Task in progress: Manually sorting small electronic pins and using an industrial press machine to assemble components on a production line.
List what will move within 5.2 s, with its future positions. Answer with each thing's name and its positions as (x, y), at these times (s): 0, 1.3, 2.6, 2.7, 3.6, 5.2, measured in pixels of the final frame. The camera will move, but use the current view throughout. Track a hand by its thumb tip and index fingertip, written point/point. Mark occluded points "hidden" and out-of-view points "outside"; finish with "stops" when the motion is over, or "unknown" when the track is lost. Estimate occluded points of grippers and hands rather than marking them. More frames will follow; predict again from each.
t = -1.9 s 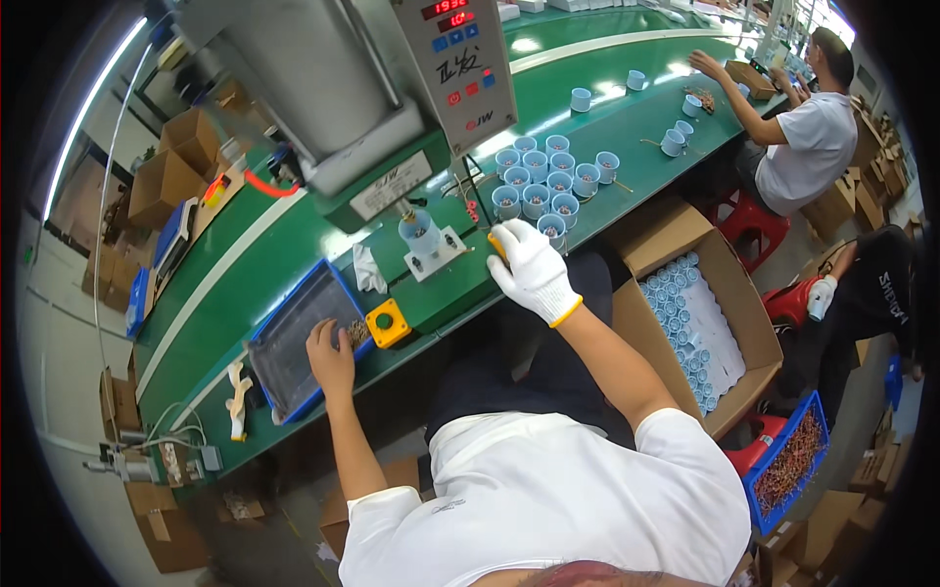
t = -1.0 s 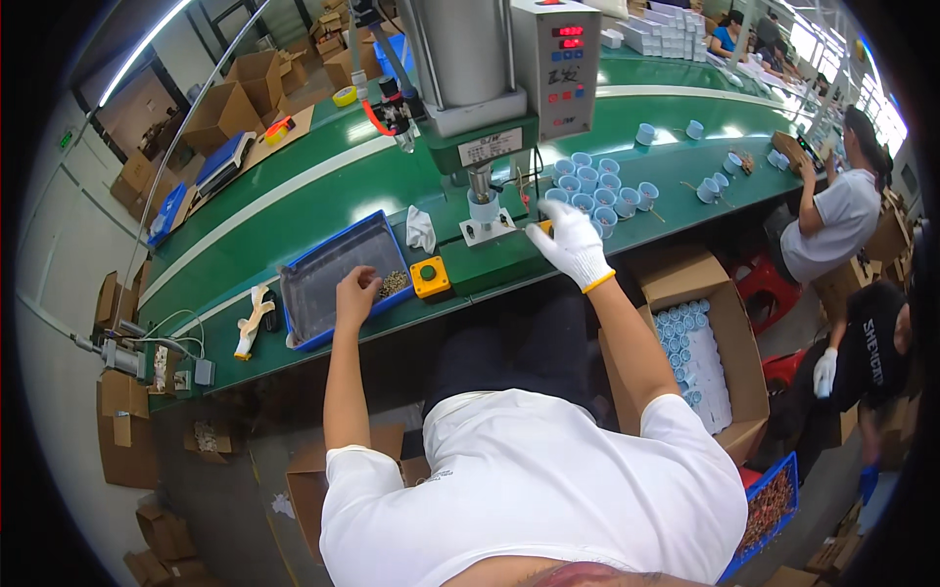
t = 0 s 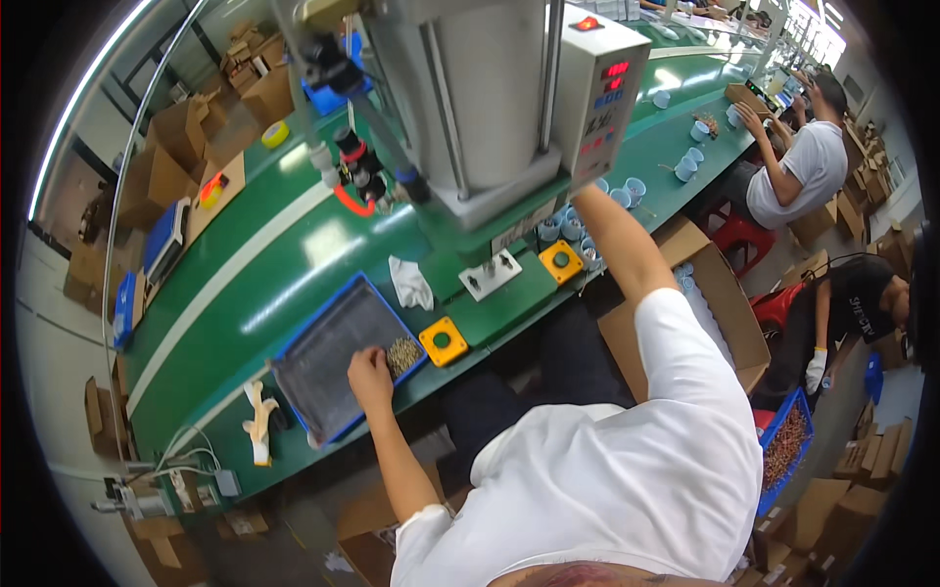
light blue plastic cup housing: (686, 169) (648, 183) hidden hidden hidden (488, 260)
left hand: (379, 351)/(377, 351) (366, 355)/(362, 354) (449, 350)/(445, 346) (442, 350)/(440, 346) (452, 316)/(447, 315) (478, 274)/(468, 256)
right hand: (541, 150)/(545, 150) (638, 185)/(652, 162) (555, 262)/(561, 251) (556, 266)/(561, 262) (541, 268)/(541, 256) (561, 262)/(560, 257)

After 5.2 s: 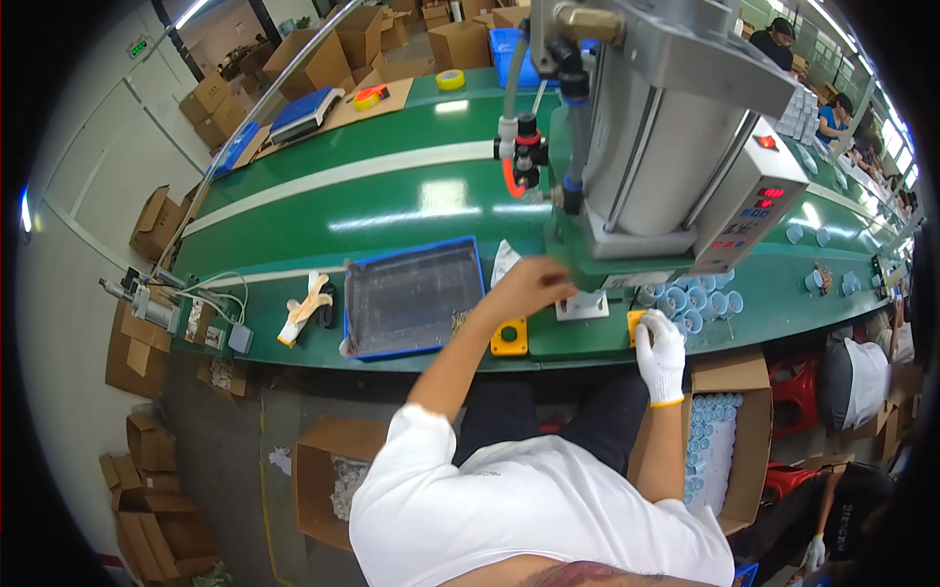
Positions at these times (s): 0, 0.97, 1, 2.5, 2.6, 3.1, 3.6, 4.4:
left hand: (568, 299)/(568, 279) (479, 316)/(479, 310) (479, 318)/(479, 312) (454, 350)/(457, 349) (462, 354)/(466, 353) (464, 338)/(470, 321) (472, 330)/(471, 328) (449, 321)/(447, 317)
right hand: (641, 328)/(642, 323) (637, 332)/(646, 317) (637, 332)/(645, 317) (655, 338)/(660, 325) (660, 343)/(665, 330) (671, 352)/(678, 339) (639, 335)/(644, 317) (657, 209)/(661, 208)

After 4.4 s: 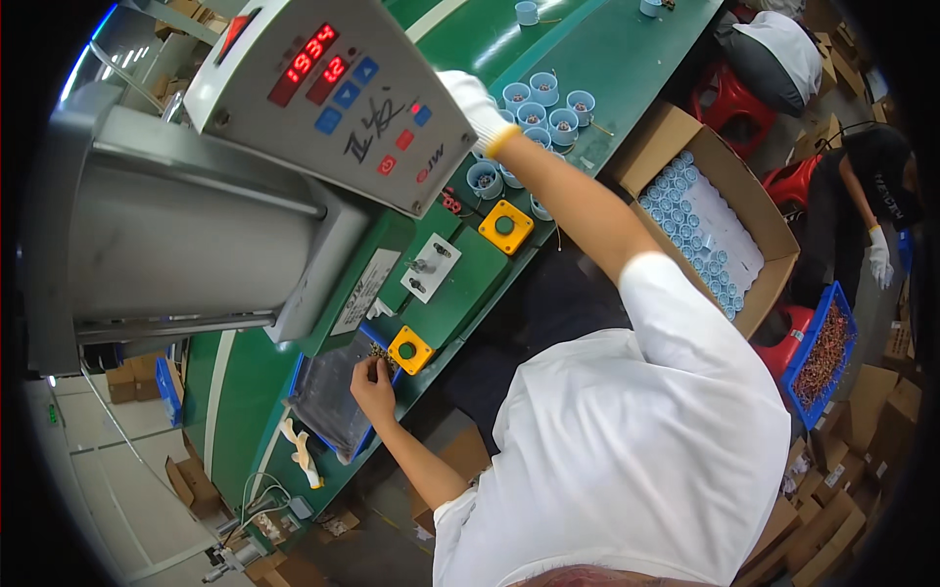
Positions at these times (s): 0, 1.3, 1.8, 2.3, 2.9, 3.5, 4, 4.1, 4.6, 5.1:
left hand: (379, 360)/(376, 358) (382, 357)/(377, 356) (383, 356)/(378, 356) (382, 357)/(378, 357) (423, 346)/(418, 344) (426, 317)/(419, 315) (418, 318)/(416, 316) (416, 313)/(412, 311) (404, 266)/(389, 254) (412, 260)/(398, 247)
right hand: (418, 110)/(426, 102) (422, 291)/(414, 254) (428, 288)/(420, 250) (415, 281)/(406, 245) (497, 221)/(498, 216) (485, 247)/(475, 223) stops

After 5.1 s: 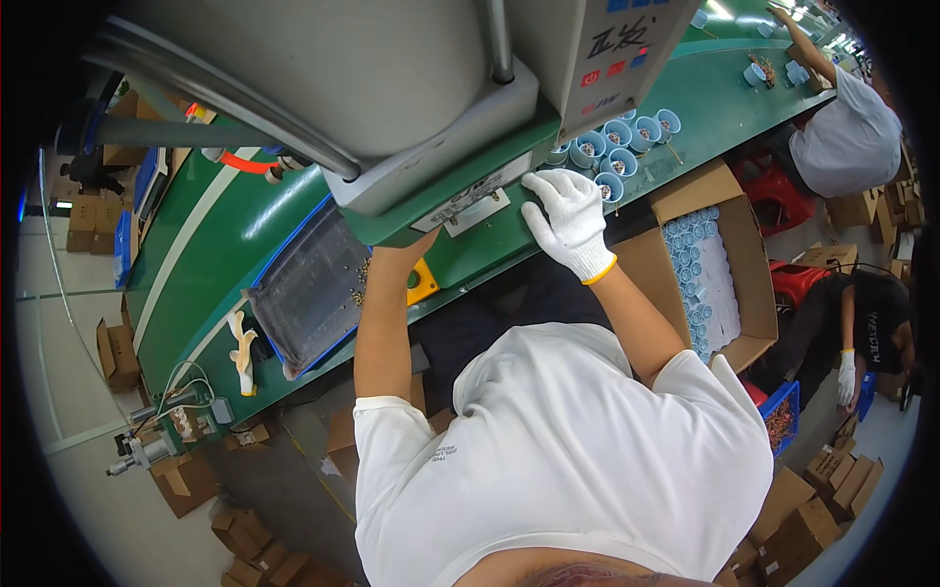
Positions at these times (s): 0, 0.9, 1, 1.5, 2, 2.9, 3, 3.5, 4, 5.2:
light blue plastic cup housing: hidden (464, 202) (464, 202) (464, 202) (460, 179) (501, 186) (553, 153) (566, 80) (572, 39) hidden
light blue plastic cup housing: (667, 125) (667, 125) (667, 125) (667, 125) (667, 125) (667, 125) (667, 125) (667, 125) (670, 126) (478, 200)
left hand: (446, 189)/(436, 170) (424, 271)/(411, 269) (422, 273)/(409, 273) (362, 244)/(353, 237) (367, 245)/(363, 242) (363, 261)/(359, 261) (362, 264)/(357, 261) (360, 277)/(354, 269) (365, 275)/(359, 266) (361, 264)/(357, 257)
right hand: (531, 205)/(533, 182) (559, 197)/(564, 194) (555, 193)/(562, 195) (485, 204)/(499, 148) (444, 200)/(459, 134) (487, 194)/(505, 153) (537, 162)/(567, 127) (543, 52)/(542, 33) (662, 138)/(664, 125) (451, 213)/(457, 172)

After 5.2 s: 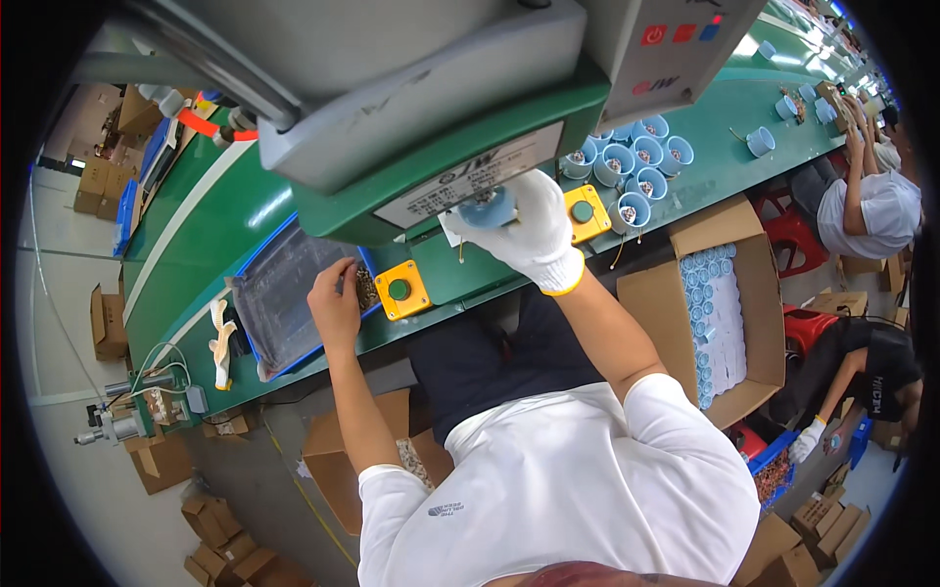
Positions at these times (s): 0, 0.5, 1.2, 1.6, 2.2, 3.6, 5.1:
light blue plastic cup housing: (486, 207) (461, 202) stops
small brass pin: hidden hidden hidden (400, 248) (420, 243) hidden hidden
left hand: (352, 267)/(348, 259) (350, 270)/(346, 261) (391, 288)/(388, 282) (401, 254)/(399, 246) (421, 244)/(413, 241) (464, 185)/(452, 167) (362, 270)/(358, 255)
right hand: (454, 220)/(466, 172) (448, 221)/(462, 171) (554, 219)/(560, 204) (543, 216)/(545, 201) (560, 214)/(563, 193) (562, 216)/(564, 197) (489, 230)/(502, 183)

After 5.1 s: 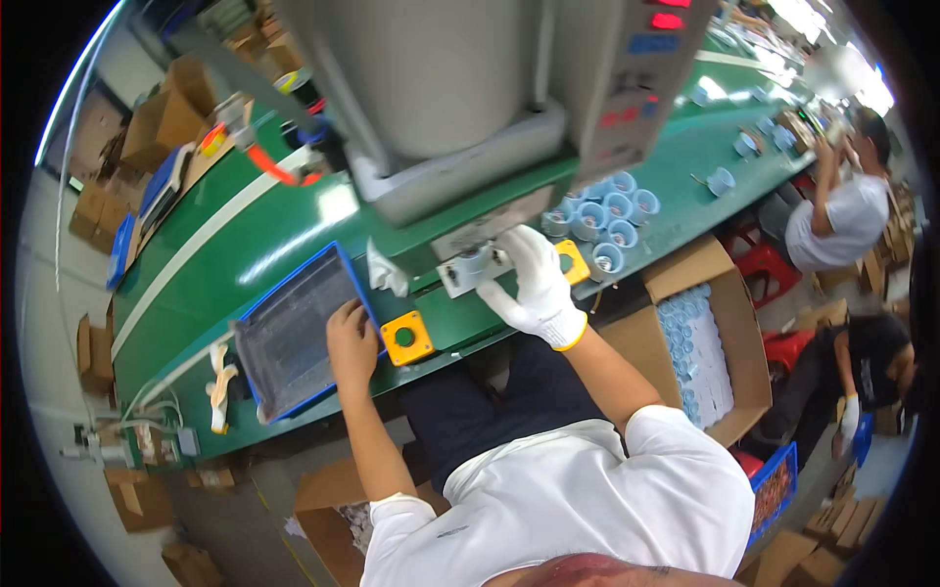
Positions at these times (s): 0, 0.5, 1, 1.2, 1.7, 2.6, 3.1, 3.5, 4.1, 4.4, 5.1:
light blue plastic cup housing: (470, 264) (486, 255) (480, 243) (489, 236) hidden hidden hidden hidden hidden hidden hidden
light blue plastic cup housing: (643, 205) (643, 205) (643, 205) (643, 205) (643, 205) (540, 259) (479, 247) stops
small brass pin: hidden hidden hidden hidden hidden hidden hidden hidden (422, 344) (429, 320) (452, 301)
left hand: (369, 320)/(365, 307) (380, 315)/(377, 308) (376, 310)/(373, 304) (375, 312)/(372, 306) (363, 321)/(359, 316) (367, 318)/(364, 311) (368, 316)/(365, 312) (367, 314)/(364, 311) (422, 347)/(418, 339) (423, 322)/(426, 318) (450, 303)/(446, 299)
right hand: (493, 281)/(505, 239) (491, 281)/(502, 243) (474, 276)/(490, 218) (469, 251)/(482, 203) (604, 109)/(627, 99) (553, 263)/(577, 225) (470, 262)/(482, 215) (467, 265)/(475, 216) (575, 261)/(574, 252) (544, 260)/(545, 244) (549, 262)/(544, 246)

